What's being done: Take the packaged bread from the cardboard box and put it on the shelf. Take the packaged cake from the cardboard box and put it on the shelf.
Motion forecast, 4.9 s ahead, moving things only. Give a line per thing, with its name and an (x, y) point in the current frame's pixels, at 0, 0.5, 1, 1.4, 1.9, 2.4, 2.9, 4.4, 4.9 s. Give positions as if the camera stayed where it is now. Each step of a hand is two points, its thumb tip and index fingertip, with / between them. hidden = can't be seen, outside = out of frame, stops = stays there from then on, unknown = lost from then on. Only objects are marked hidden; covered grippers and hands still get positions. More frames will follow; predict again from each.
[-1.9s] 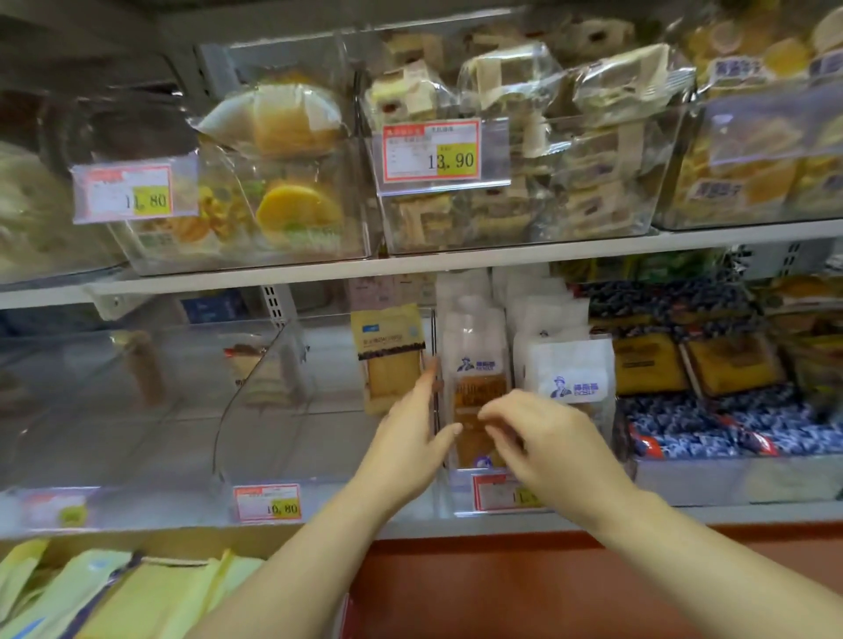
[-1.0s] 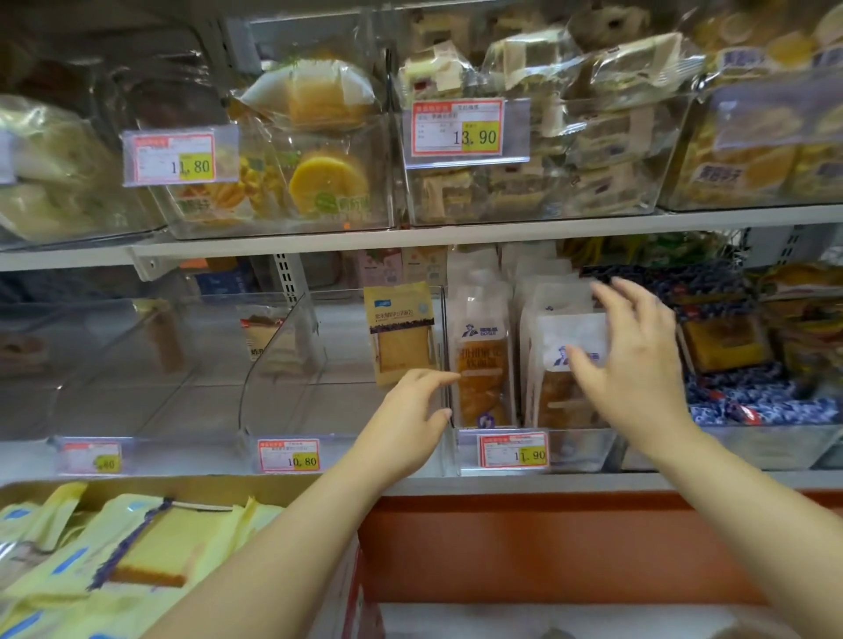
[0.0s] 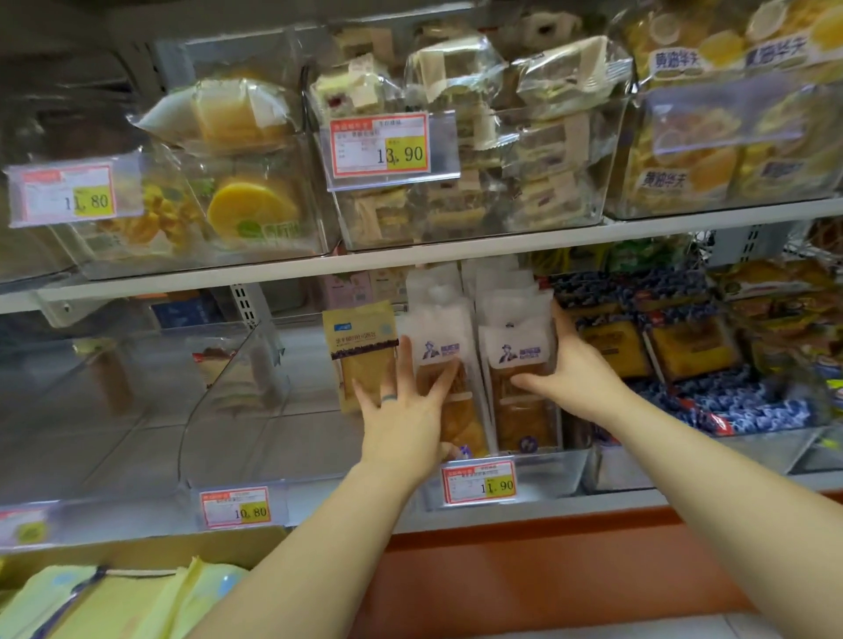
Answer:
left hand: (462, 439)/(456, 346) (442, 442)/(463, 354) (453, 435)/(474, 362) (438, 463)/(457, 414) (350, 453)/(378, 412) outside outside outside outside
right hand: (507, 379)/(540, 297) (515, 367)/(515, 322) (506, 382)/(501, 328) (522, 396)/(490, 358) (405, 451)/(385, 409) outside/(116, 638) outside outside outside

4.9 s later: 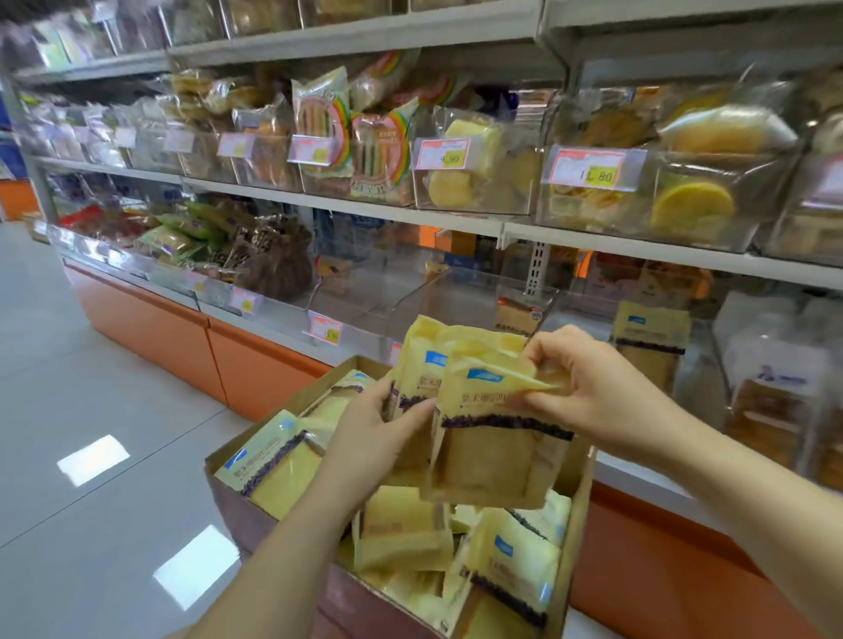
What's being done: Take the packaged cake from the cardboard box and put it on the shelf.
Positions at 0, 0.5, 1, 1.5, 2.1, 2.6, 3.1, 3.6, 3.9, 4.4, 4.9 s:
yellow cake packet: (419, 395) (621, 370) (626, 312) (571, 317) (597, 287) (597, 287) hidden hidden hidden hidden hidden
yellow cake packet: (498, 428) (650, 432) (639, 351) (581, 353) (584, 347) (584, 339) (585, 335) stops
yellow cake packet: (451, 430) (451, 430) (451, 430) (451, 430) (451, 430) (451, 430) (451, 430) (451, 430) (451, 430) (448, 430) (455, 392)
yellow cake packet: (540, 520) (540, 520) (540, 520) (540, 520) (540, 520) (540, 520) (540, 520) (540, 520) (529, 498) (526, 482) (524, 428)
left hand: (435, 396)/(439, 380) (624, 384)/(623, 378) (635, 345)/(636, 308) (564, 326)/(561, 305) (546, 339)/(548, 311) (546, 341)/(550, 311) (552, 333)/(550, 313) (446, 404)/(451, 391) (416, 443)/(427, 412) (408, 430)/(415, 396) (433, 367)/(438, 385)
right hand: (504, 398)/(525, 383) (671, 386)/(719, 378) (671, 333)/(684, 322) (596, 333)/(602, 326) (580, 379)/(556, 367) (581, 367)/(559, 351) (592, 378)/(566, 360) (512, 442)/(490, 424) (514, 477)/(485, 452) (515, 441)/(504, 441) (533, 386)/(514, 370)

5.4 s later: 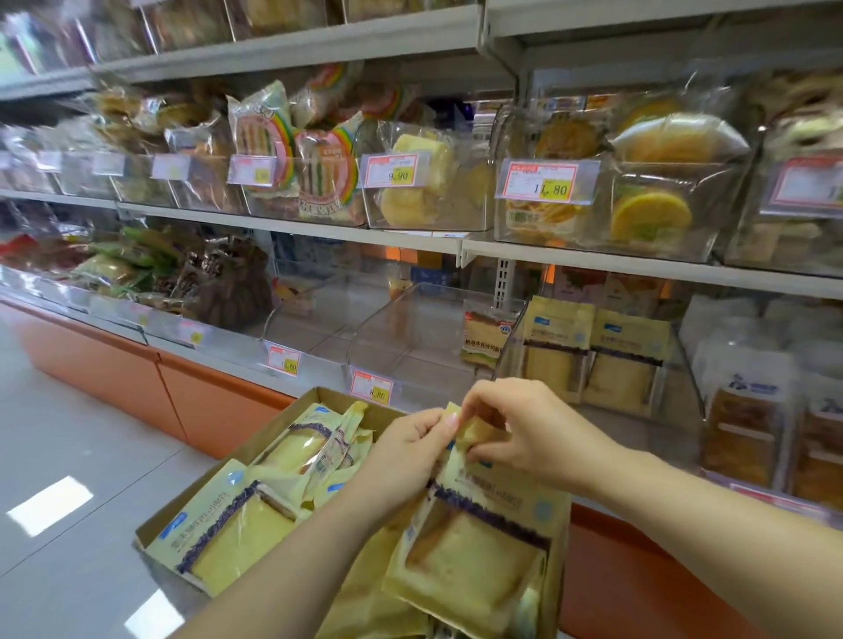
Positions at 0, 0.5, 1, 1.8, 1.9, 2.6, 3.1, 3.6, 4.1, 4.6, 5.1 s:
yellow cake packet: (435, 481) (410, 483) (442, 443) (589, 370) (598, 379) hidden hidden hidden hidden hidden hidden
yellow cake packet: (477, 534) (456, 535) (483, 468) (619, 389) (629, 397) (626, 394) (615, 388) (620, 385) (621, 379) stops
yellow cake packet: hidden hidden hidden hidden hidden (506, 520) (506, 520) (506, 520) (506, 520) (506, 520) (498, 541)
left hand: (460, 405)/(468, 434) (435, 471)/(443, 456) (451, 406)/(470, 405) (572, 353)/(589, 339) (586, 360)/(595, 352) (606, 430)/(585, 386) (608, 396)/(574, 379) (607, 429)/(636, 400) (607, 414)/(629, 398) (460, 438)/(467, 427) (347, 500)/(356, 471)
right hand: (458, 456)/(455, 419) (435, 443)/(443, 437) (524, 427)/(534, 417) (661, 368)/(660, 369) (663, 368)/(662, 372) (676, 418)/(675, 404) (668, 414)/(666, 410) (671, 415)/(668, 413) (666, 417)/(665, 409) (502, 453)/(492, 449) (498, 493)/(495, 499)

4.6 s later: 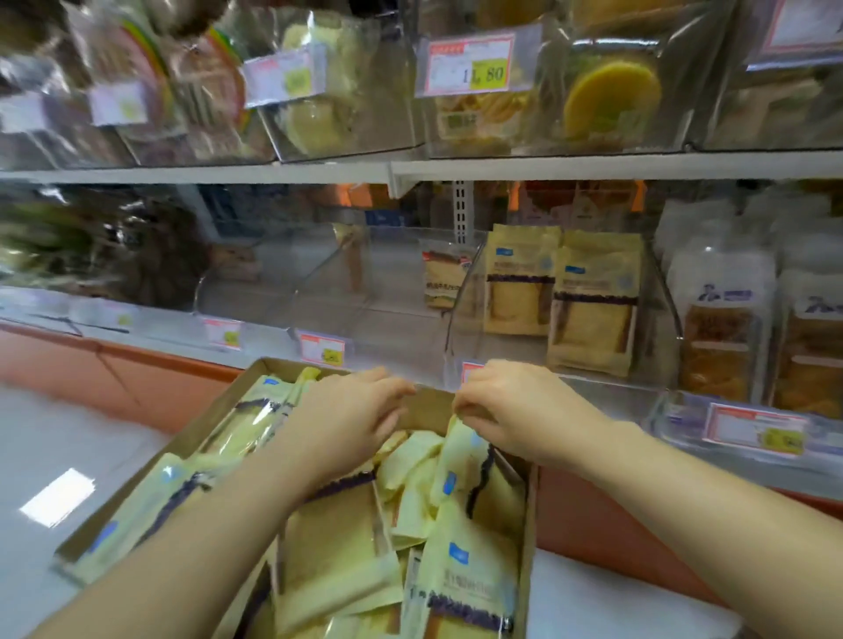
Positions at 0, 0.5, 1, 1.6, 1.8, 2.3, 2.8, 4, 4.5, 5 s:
yellow cake packet: (336, 534) (336, 534) (332, 529) (322, 522) (310, 506) (467, 257) (498, 267) hidden hidden hidden
yellow cake packet: (481, 481) (467, 495) (415, 467) (411, 541) (415, 505) (526, 310) (540, 306) (513, 307) (511, 300) (508, 302)
left hand: (408, 399)/(419, 384) (295, 481)/(304, 447) (309, 497)/(319, 436) (350, 454)/(331, 456) (367, 408)/(359, 416) (496, 301)/(453, 190) (504, 288)/(490, 227) (463, 327)/(459, 274) (467, 325)/(460, 278) (353, 443)/(366, 415)
right hand: (458, 408)/(448, 405) (462, 447)/(461, 452) (399, 393)/(401, 396) (382, 475)/(399, 456) (397, 473)/(396, 452) (551, 249)/(560, 238) (553, 267)/(560, 258) (519, 369)/(480, 343) (512, 346)/(488, 323) (445, 489)/(421, 464)

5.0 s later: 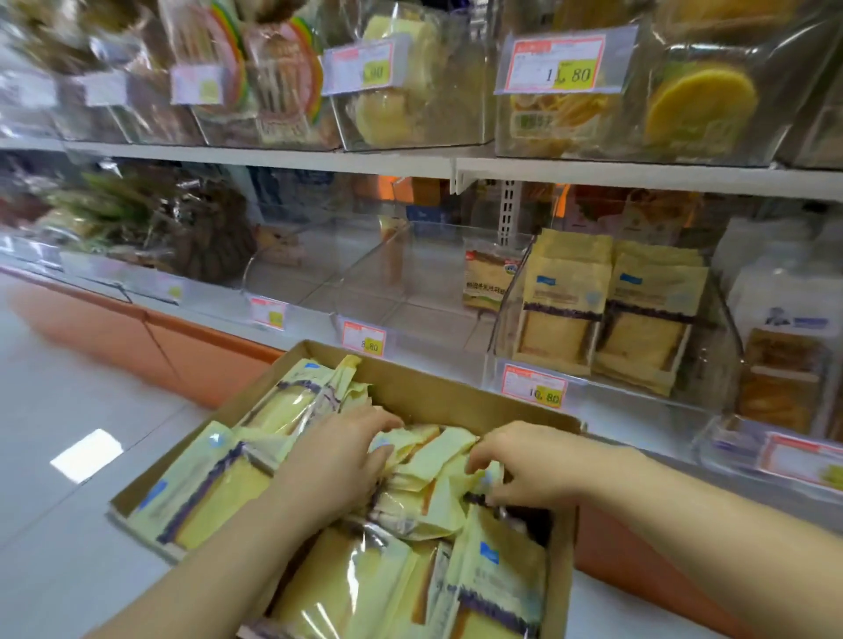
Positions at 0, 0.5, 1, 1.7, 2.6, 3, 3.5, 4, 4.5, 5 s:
yellow cake packet: (494, 586) (489, 605) (376, 421) (299, 393) (439, 418) (413, 425) (392, 353) (458, 317) (612, 271) (659, 305)
yellow cake packet: (428, 485) (428, 485) (428, 485) (406, 495) (525, 375) (507, 401) (504, 356) (600, 356) (701, 314) (653, 369)
left hand: (396, 432)/(410, 406) (349, 478)/(359, 449) (370, 440)/(352, 412) (290, 412)/(272, 391) (427, 395)/(418, 401) (430, 366)/(467, 379) (460, 371)/(443, 332) (555, 367)/(499, 296) (654, 317)/(630, 261) (636, 368)/(629, 325)
right hand: (482, 488)/(458, 460) (470, 552)/(476, 535) (371, 375)/(365, 370) (432, 457)/(418, 454) (560, 319)/(541, 321) (519, 441)/(519, 435) (516, 467)/(502, 460) (620, 334)/(600, 261) (727, 315)/(762, 246) (704, 344)/(735, 288)

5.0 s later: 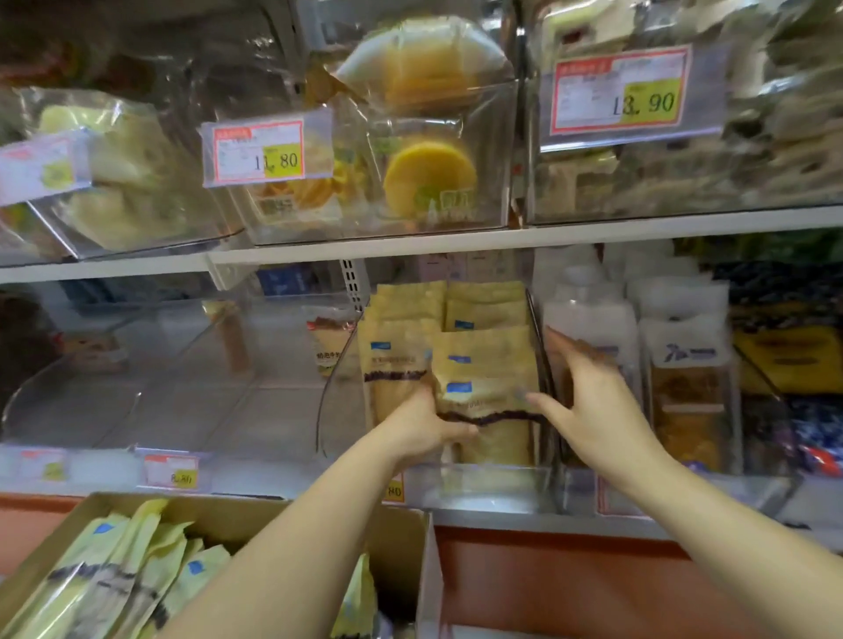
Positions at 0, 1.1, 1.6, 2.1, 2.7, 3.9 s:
yellow cake packet: (490, 428) (492, 395) stops
yellow cake packet: hidden hidden hidden hidden outside (57, 566)
left hand: (476, 430)/(463, 383) (488, 452)/(487, 377) (491, 441)/(487, 366) (293, 530)/(323, 481) outside outside
right hand: (523, 396)/(538, 332) (525, 429)/(518, 396) (525, 429)/(519, 397) (389, 494)/(382, 468) outside/(192, 562) (209, 552)/(206, 493)

